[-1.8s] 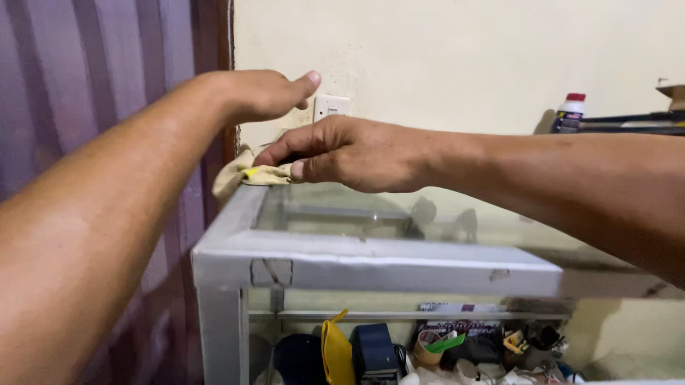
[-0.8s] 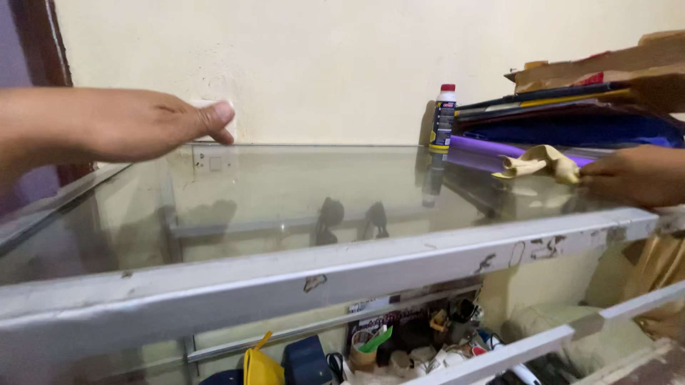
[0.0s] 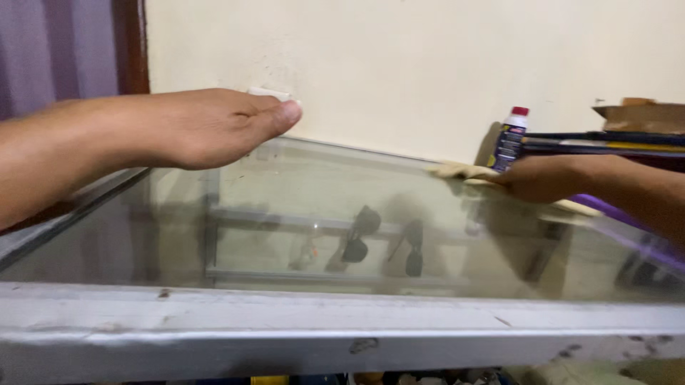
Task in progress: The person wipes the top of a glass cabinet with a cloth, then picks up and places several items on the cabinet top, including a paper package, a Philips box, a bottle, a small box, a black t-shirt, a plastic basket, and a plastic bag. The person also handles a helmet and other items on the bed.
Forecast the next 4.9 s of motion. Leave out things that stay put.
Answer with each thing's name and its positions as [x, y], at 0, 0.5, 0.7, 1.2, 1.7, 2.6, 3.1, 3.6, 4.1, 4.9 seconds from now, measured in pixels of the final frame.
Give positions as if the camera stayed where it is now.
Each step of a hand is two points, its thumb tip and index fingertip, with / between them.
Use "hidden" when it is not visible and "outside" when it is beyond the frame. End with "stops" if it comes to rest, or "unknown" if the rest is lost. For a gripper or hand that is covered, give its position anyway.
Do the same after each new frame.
pale yellow cloth: [473, 174] [313, 147] [230, 153] [306, 103] [473, 225] [75, 345] outside outside outside outside
left hand: [296, 115]/[286, 114] [280, 79]/[257, 133] [236, 57]/[230, 108] [50, 20]/[117, 79] [45, 105]/[121, 123] unknown
right hand: [481, 183]/[469, 179] [330, 162]/[327, 164] [240, 161]/[226, 154] [362, 110]/[361, 100] [472, 233]/[492, 228] [84, 302]/[62, 245] unknown

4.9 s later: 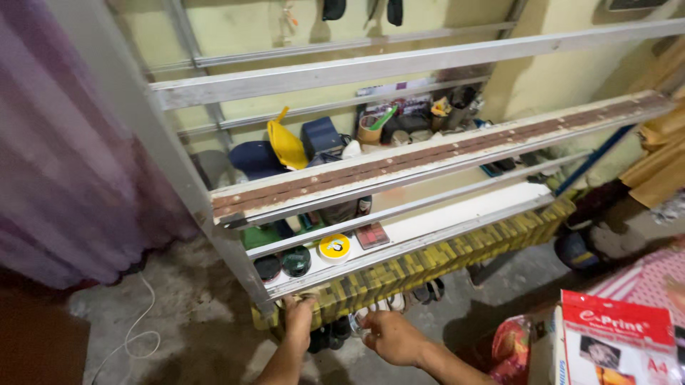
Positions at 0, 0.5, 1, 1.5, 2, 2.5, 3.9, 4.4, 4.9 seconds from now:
pale yellow cloth: [294, 302] [316, 309] stops
red and white photo paper pack: [619, 344] [619, 344] [619, 344] [619, 344] [619, 344] [619, 344] outside outside outside
left hand: [310, 299]/[291, 285] [383, 311]/[390, 309] [456, 360]/[460, 375] outside outside outside outside [675, 374]/[665, 368] [681, 342]/[674, 328]
right hand: [368, 339]/[365, 327] [393, 329]/[393, 317] [474, 362]/[473, 372] outside outside outside outside outside outside

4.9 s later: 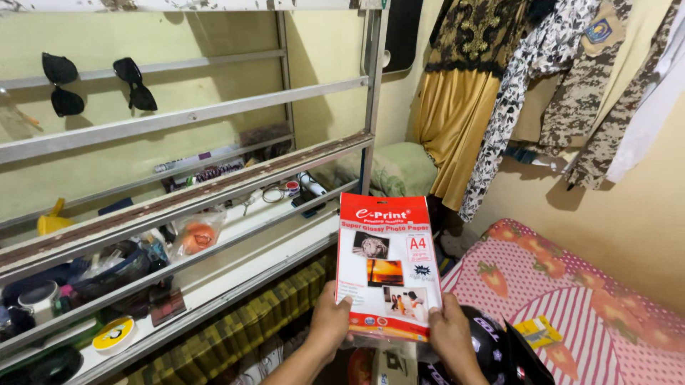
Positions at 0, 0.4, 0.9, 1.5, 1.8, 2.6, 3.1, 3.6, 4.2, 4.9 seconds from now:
red and white photo paper pack: [386, 267] [387, 270] [394, 288] [397, 293] [395, 286] [395, 226] [351, 188] [247, 117] outside outside
left hand: [350, 296]/[351, 286] [350, 298]/[350, 285] [358, 315]/[358, 304] [362, 319]/[360, 305] [358, 313]/[358, 300] [351, 251]/[355, 240] [293, 211]/[297, 195] [179, 141]/[199, 129] outside outside
right hand: [436, 308]/[434, 299] [429, 306]/[438, 309] [436, 322]/[447, 319] [441, 326]/[452, 322] [438, 318]/[449, 315] [456, 258]/[470, 259] [430, 239]/[454, 237] [358, 163]/[398, 168] [161, 24]/[207, 29] outside

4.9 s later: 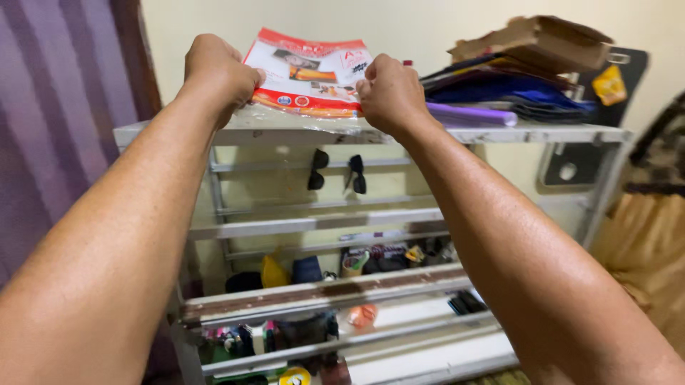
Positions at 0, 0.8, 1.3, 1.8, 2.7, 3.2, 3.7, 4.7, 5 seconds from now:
red and white photo paper pack: [310, 77] [236, 101] [230, 112] [236, 113] [248, 111] [193, 112] [193, 112] hidden hidden
left hand: [260, 78]/[248, 81] [205, 95]/[192, 99] [201, 106]/[196, 107] [207, 119]/[205, 115] [219, 110]/[225, 113] [299, 107]/[302, 108] [434, 147]/[434, 146] outside outside
right hand: [360, 83]/[372, 78] [283, 96]/[286, 101] [272, 107]/[288, 114] [282, 117]/[292, 121] [284, 113]/[286, 117] [328, 111]/[333, 116] [462, 155]/[457, 158] outside outside

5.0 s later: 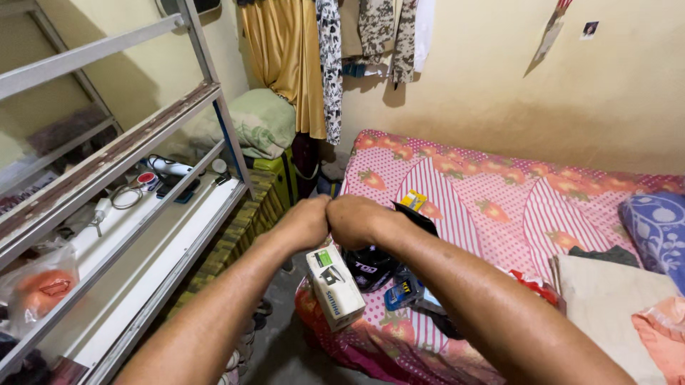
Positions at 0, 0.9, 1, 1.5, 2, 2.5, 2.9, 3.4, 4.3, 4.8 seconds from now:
white Philips iron box: [334, 286] [334, 286] [334, 286] [333, 268] [328, 261] [305, 212] [292, 185] [262, 101] outside outside
left hand: [330, 215]/[330, 210] [330, 278]/[334, 270] [330, 282]/[335, 273] [332, 296]/[334, 291] [326, 283]/[318, 276] [312, 232]/[289, 226] [299, 198]/[277, 189] [266, 113]/[233, 112] outside outside
right hand: [344, 230]/[342, 227] [337, 283]/[344, 271] [337, 286]/[346, 272] [333, 297]/[354, 266] [325, 284]/[351, 259] [307, 239]/[330, 211] [293, 208]/[319, 180] [254, 138]/[292, 99] outside outside

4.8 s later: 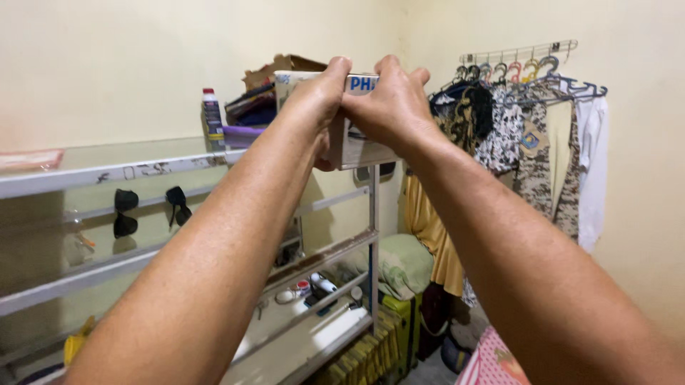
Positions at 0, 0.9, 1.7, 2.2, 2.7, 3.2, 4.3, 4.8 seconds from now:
white Philips iron box: [342, 118] [211, 94] [203, 105] [201, 105] [177, 109] [159, 106] stops
dark bottle with red cap: [213, 119] hidden hidden hidden hidden hidden [192, 88] [111, 46]
left hand: [345, 57]/[348, 92] [204, 44]/[209, 72] [216, 59]/[198, 71] [214, 71]/[201, 78] [196, 74]/[187, 81] [196, 76]/[191, 86] [178, 89]/[178, 82] [114, 60]/[96, 46]
right hand: [334, 99]/[385, 69] [205, 74]/[242, 60] [197, 96]/[213, 76] [193, 99]/[215, 78] [161, 101]/[178, 85] [188, 89]/[185, 87] [189, 77]/[187, 71] [126, 48]/[136, 55]

